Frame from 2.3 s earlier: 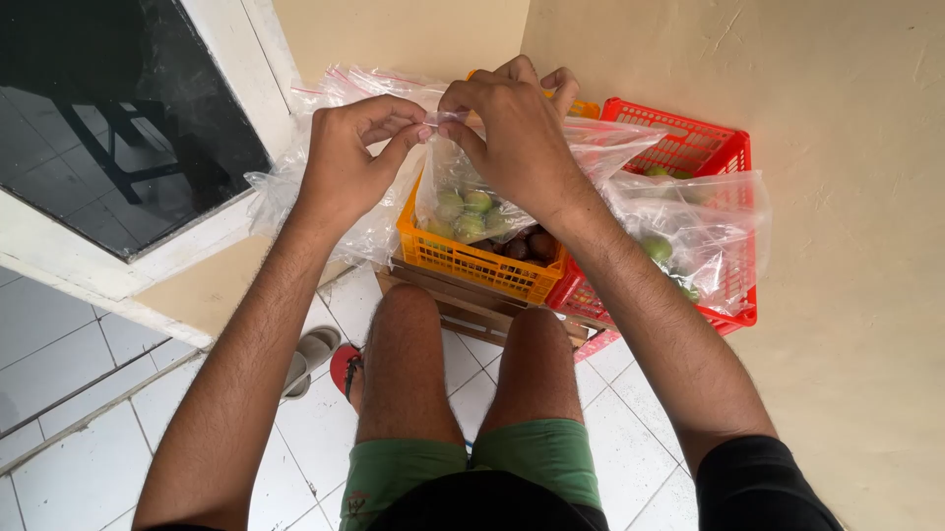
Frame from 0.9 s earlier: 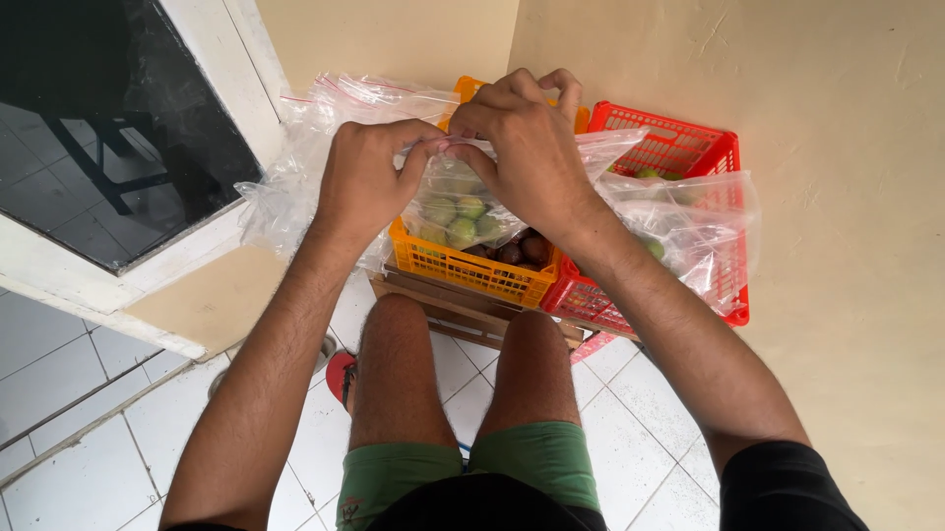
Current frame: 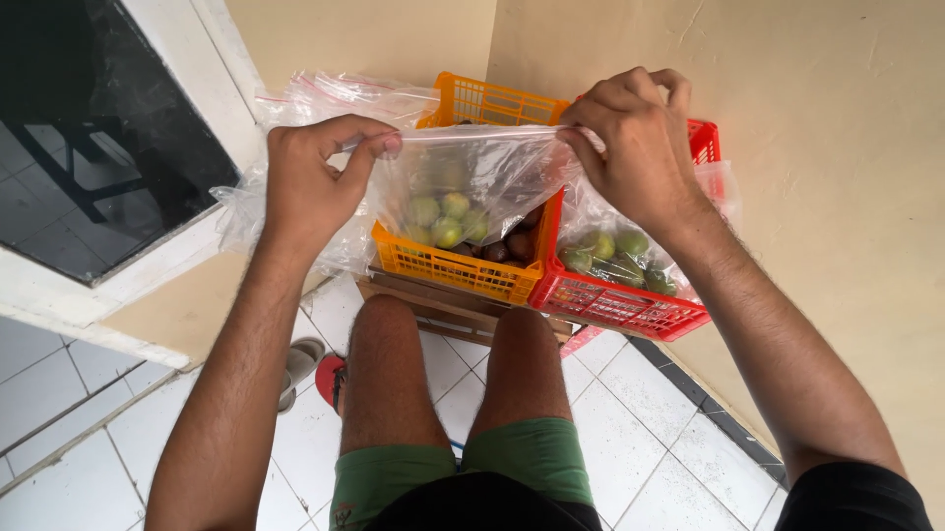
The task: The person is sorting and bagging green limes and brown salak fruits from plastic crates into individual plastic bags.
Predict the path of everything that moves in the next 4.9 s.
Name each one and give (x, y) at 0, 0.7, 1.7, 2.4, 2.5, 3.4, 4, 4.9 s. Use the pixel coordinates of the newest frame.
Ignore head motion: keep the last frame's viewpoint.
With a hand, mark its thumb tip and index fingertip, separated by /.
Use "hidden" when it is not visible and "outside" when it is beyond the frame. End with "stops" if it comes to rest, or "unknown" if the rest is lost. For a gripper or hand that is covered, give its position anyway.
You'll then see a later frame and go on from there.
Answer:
clear zip bag of limes: (461, 189) (459, 190) (464, 180) (454, 184) (460, 194) (523, 225) (538, 209) (500, 219)
left hand: (387, 132)/(400, 137) (351, 144)/(362, 144) (414, 211)/(363, 153) (408, 186)/(323, 157) (398, 155)/(324, 92) (537, 184)/(541, 181) (548, 169)/(553, 168) (500, 203)/(505, 198)
right hand: (564, 130)/(567, 124) (516, 154)/(523, 140) (638, 139)/(592, 113) (520, 174)/(564, 132) (565, 168)/(556, 151) (559, 187)/(574, 179) (466, 246)/(561, 135) (436, 246)/(444, 234)

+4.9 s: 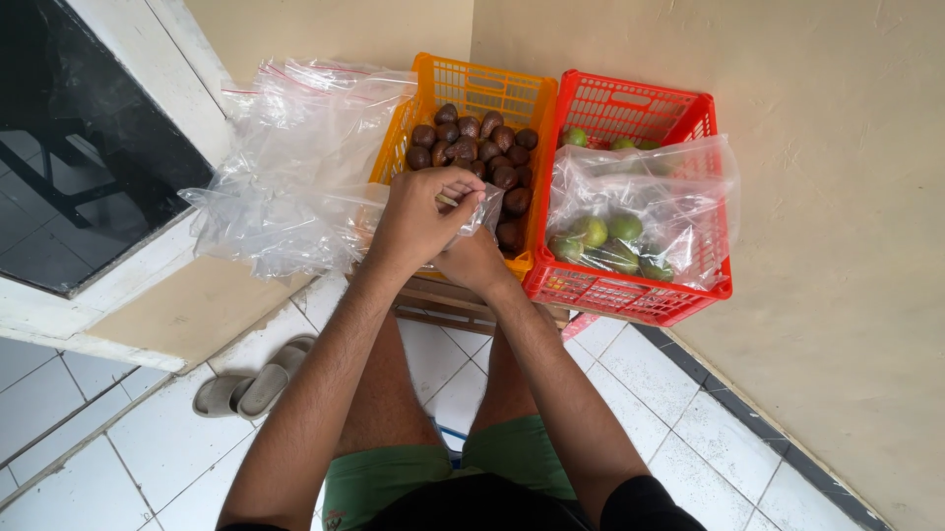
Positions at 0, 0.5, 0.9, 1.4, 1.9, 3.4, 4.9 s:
clear zip bag of limes: (480, 211) (465, 209) (470, 210) (466, 212) (449, 215) (473, 201) (437, 175)
left hand: (477, 194)/(483, 189) (451, 201)/(453, 193) (448, 200)/(448, 195) (441, 197)/(443, 191) (369, 158)/(394, 160) (471, 169)/(468, 176) (291, 137)/(304, 142)
right hand: (414, 243)/(423, 229) (420, 239)/(430, 235) (421, 243)/(436, 239) (420, 236)/(430, 224) (427, 239)/(428, 242) (485, 182)/(491, 165) (597, 101)/(582, 110)

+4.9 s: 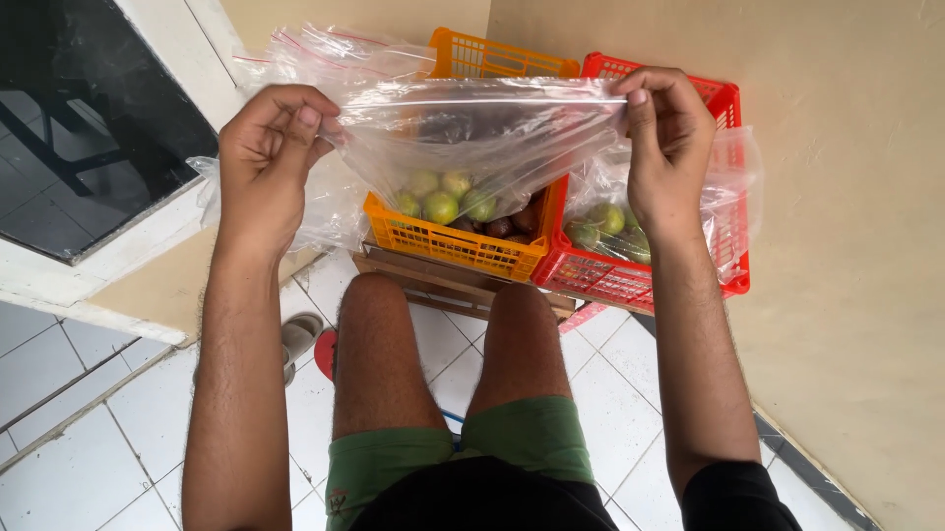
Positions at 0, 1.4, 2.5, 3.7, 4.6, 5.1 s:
clear zip bag of limes: (465, 155) (451, 172) (449, 177) (446, 193) (456, 185) (656, 128)
left hand: (318, 107)/(330, 113) (336, 136)/(343, 137) (363, 158)/(364, 148) (393, 188)/(392, 178) (416, 147)/(398, 188) (620, 87)/(607, 99)
right hand: (636, 84)/(619, 94) (568, 109)/(568, 112) (526, 134)/(533, 125) (516, 150)/(511, 158) (447, 193)/(443, 146) (649, 146)/(675, 93)

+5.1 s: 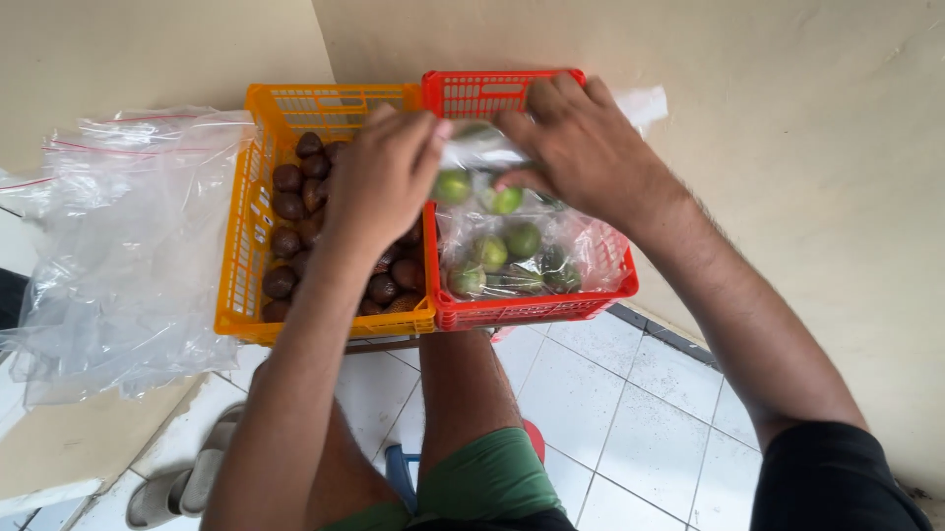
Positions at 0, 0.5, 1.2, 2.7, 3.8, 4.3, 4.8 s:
clear zip bag of limes: (495, 165) (519, 235) (545, 226) (537, 215) stops
clear zip bag of limes: (524, 251) (540, 182) (540, 261) (529, 255) stops
left hand: (441, 133)/(436, 144) (501, 134)/(499, 101) (492, 224)/(502, 209) (506, 197)/(513, 187) (500, 205)/(511, 196) (503, 202)/(510, 191) (503, 194)/(506, 194)
right hand: (490, 190)/(503, 122) (545, 244)/(541, 212) (567, 118)/(521, 96) (542, 196)/(508, 129) (514, 190)/(508, 121) (518, 188)/(502, 122) (527, 176)/(497, 128)

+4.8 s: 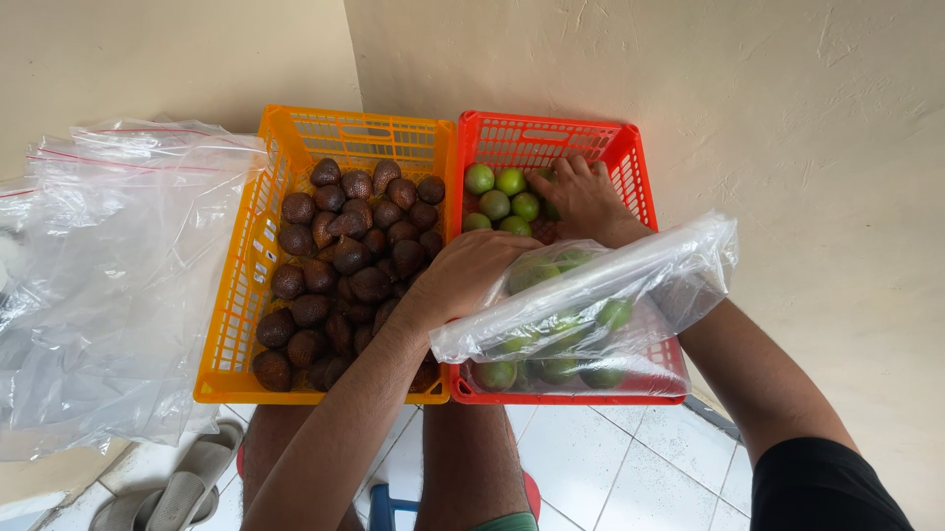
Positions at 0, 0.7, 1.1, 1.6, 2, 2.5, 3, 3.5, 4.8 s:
clear zip bag of limes: (576, 302) (577, 300) (575, 299) (573, 295) (578, 305) (560, 310) (532, 398) (510, 391) (606, 333)
clear zip bag of limes: (561, 358) (566, 360) (563, 358) (561, 357) (563, 353) (581, 328) (597, 306) (595, 318) hidden
left hand: (540, 275)/(543, 274) (539, 271)/(537, 274) (540, 261)/(541, 273) (536, 268)/(555, 259) (538, 240)/(549, 215) (548, 263)/(557, 248) (546, 285)/(554, 266) (550, 292)/(558, 265) (503, 249)/(492, 197)
right hand: (558, 230)/(533, 176) (510, 228)/(506, 223) (520, 188)/(501, 180) (556, 177)/(544, 150) (593, 156)/(567, 141) (598, 267)/(567, 245) (747, 320)/(708, 243) (519, 463)/(525, 437) (696, 242)/(858, 158)

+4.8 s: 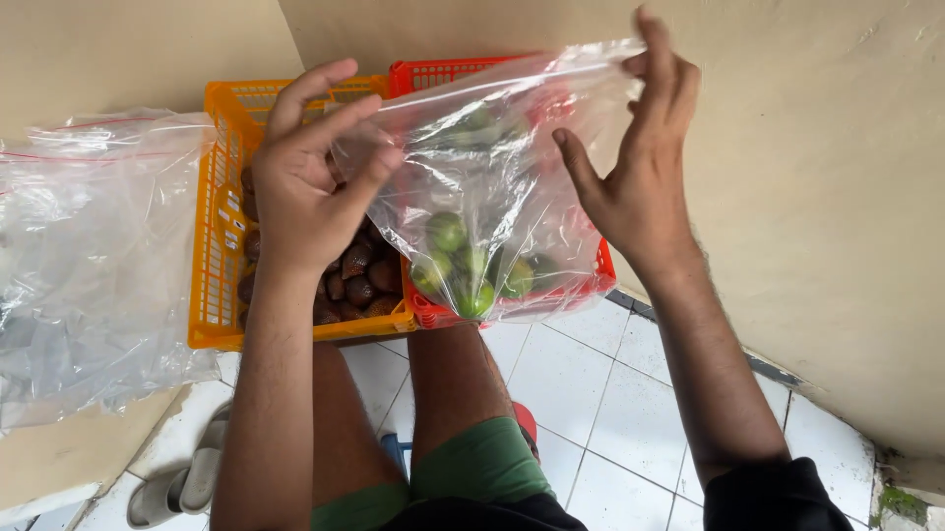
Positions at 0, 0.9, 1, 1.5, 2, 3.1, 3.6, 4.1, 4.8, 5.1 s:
clear zip bag of limes: (484, 199) (488, 227) (486, 232) (478, 250) (483, 240) (484, 260) stops
clear zip bag of limes: hidden (553, 259) (553, 259) (553, 259) (547, 263) (539, 256) (531, 238) stops
empty clear zip bag: (92, 268) (92, 268) (92, 268) (92, 268) (92, 268) (92, 268) (92, 268) (88, 272) (307, 290) (321, 352)
left hand: (397, 147)/(379, 104) (421, 169)/(424, 146) (426, 174)/(426, 182) (422, 180)/(433, 178) (461, 189)/(467, 185) (488, 184)/(491, 179) (370, 146)/(384, 133) (172, 233)/(167, 212) (226, 329)/(264, 333) (365, 437)/(367, 403)
right hand: (556, 122)/(646, 24) (575, 159)/(564, 172) (579, 142)/(556, 110) (506, 228)/(510, 198) (528, 181)/(529, 166) (488, 179)/(494, 177) (540, 147)/(531, 112) (555, 270)/(539, 257) (426, 385)/(444, 323) (391, 404)/(413, 345)

